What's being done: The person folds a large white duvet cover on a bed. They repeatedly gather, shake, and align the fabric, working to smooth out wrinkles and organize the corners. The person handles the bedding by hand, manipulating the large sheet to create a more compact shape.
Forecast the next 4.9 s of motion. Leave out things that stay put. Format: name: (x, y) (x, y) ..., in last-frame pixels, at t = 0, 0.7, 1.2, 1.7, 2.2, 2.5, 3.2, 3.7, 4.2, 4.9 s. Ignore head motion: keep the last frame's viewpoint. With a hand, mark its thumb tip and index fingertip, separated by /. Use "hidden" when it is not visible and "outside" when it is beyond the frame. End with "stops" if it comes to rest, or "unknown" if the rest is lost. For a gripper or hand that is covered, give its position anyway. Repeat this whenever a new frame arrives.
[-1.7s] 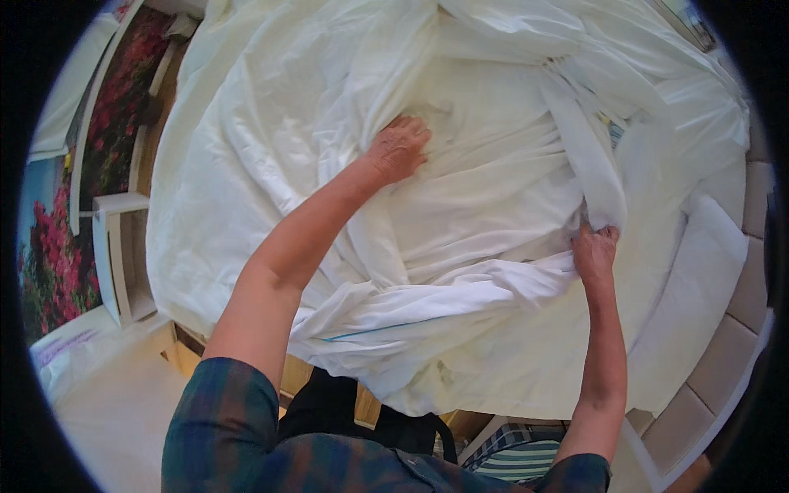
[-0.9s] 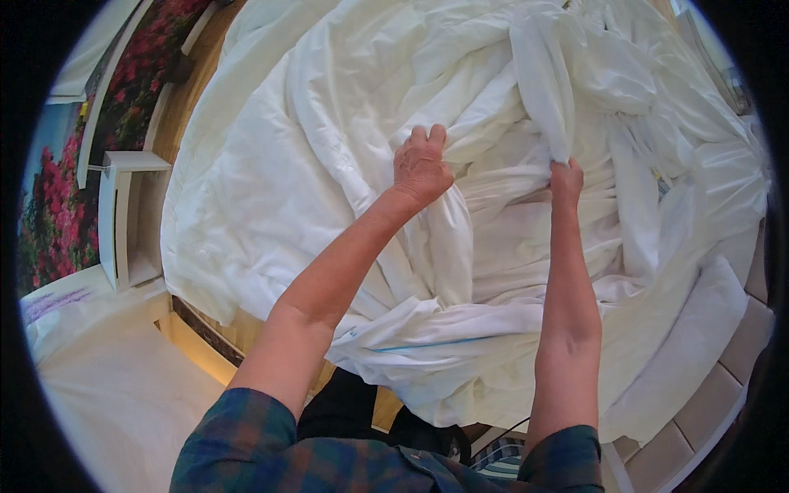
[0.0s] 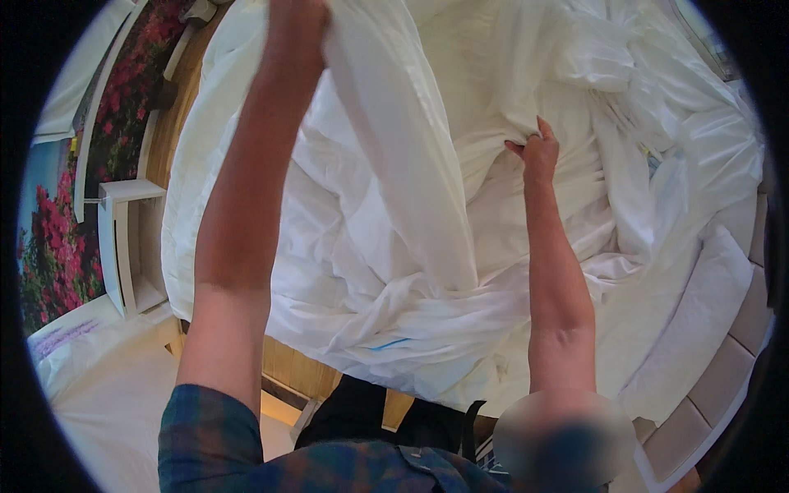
white duvet cover: (512, 234) (511, 316) (543, 300) (572, 305) (549, 333) (560, 338) (560, 340) (599, 350) (551, 309) (572, 310)
white quilted duvet: (333, 148) (522, 119) (526, 165) (526, 165) (526, 165) (526, 165) (426, 200) (457, 194) (600, 254) (600, 254)
left hand: outside (734, 122)/(724, 88) (594, 242)/(614, 200) (538, 329)/(570, 292) (534, 409)/(549, 376) (541, 409)/(549, 378) (526, 272)/(526, 237) (526, 257)/(511, 221) (574, 290)/(555, 262) (588, 259)/(577, 251)
right hand: (528, 134)/(533, 113) (571, 222)/(573, 205) (613, 266)/(641, 270) (651, 294)/(647, 295) (621, 285)/(630, 277) (623, 297)/(624, 278) (647, 325)/(646, 303) (659, 320)/(668, 281) (579, 310)/(597, 300) (620, 328)/(627, 317)

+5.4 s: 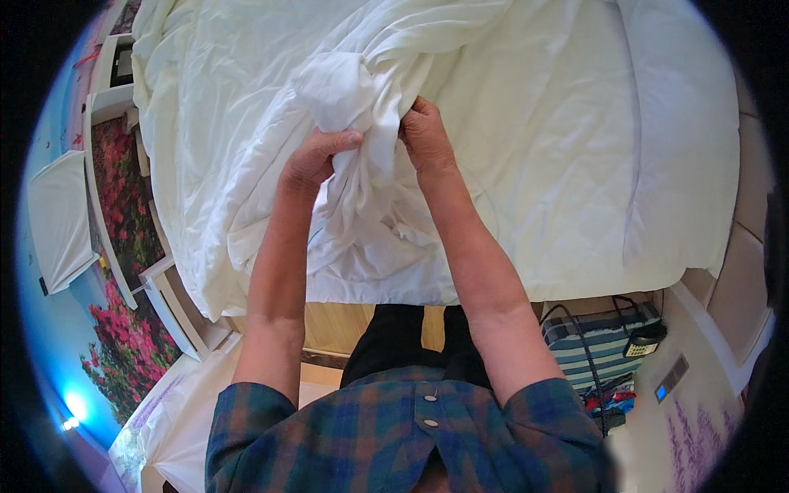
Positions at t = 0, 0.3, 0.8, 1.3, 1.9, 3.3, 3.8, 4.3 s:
white duvet cover: (370, 166) (354, 159) (351, 160) (350, 171) (359, 181) (361, 173) (389, 180) (397, 178)
left hand: (356, 132)/(367, 108) (334, 95)/(324, 78) (324, 88)/(314, 76) (346, 113)/(336, 99) (372, 167)/(379, 149) (351, 141)/(366, 131) (418, 160)/(408, 125) (420, 168)/(432, 142)
right hand: (392, 101)/(385, 99) (394, 88)/(394, 85) (385, 98)/(413, 94) (401, 108)/(404, 113) (415, 109)/(420, 104) (402, 145)/(408, 126) (465, 166)/(478, 156) (468, 167)/(477, 154)

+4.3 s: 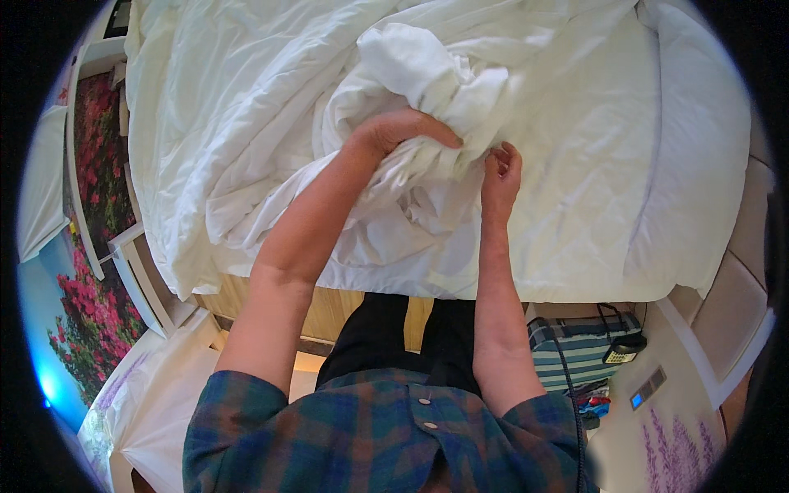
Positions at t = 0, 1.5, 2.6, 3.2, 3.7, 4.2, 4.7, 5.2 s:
white duvet cover: (419, 154) (393, 144) (381, 135) (425, 125) (450, 106) (470, 115) (459, 107) (462, 78)
left hand: (461, 145)/(470, 120) (476, 144)/(484, 132) (405, 91)/(397, 64) (503, 143)/(514, 106) (489, 132)/(479, 102) (411, 11)/outside outside outside
right hand: (492, 155)/(502, 143) (472, 105)/(475, 98) (455, 75)/(453, 69) (534, 88)/(526, 82) (535, 51)/(524, 47) (618, 109)/(609, 107) (617, 107)/(608, 103) (590, 135)/(585, 133)

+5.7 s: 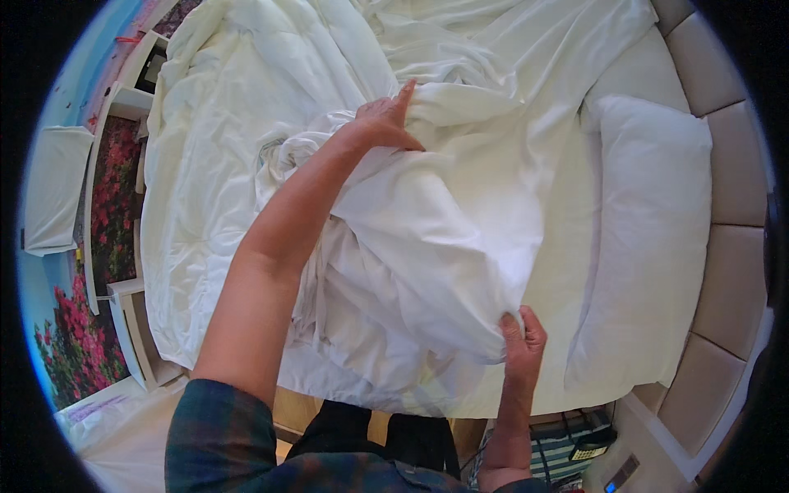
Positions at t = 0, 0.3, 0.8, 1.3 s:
white duvet cover: (419, 234) (400, 229) (403, 251) (399, 282)
left hand: (419, 144)/(409, 94) (357, 59)/(342, 46) (373, 146)/(357, 100) (354, 271)/(329, 232)
right hand: (502, 316)/(501, 312) (526, 300)/(523, 301) (545, 250)/(541, 245) (463, 311)/(471, 301)

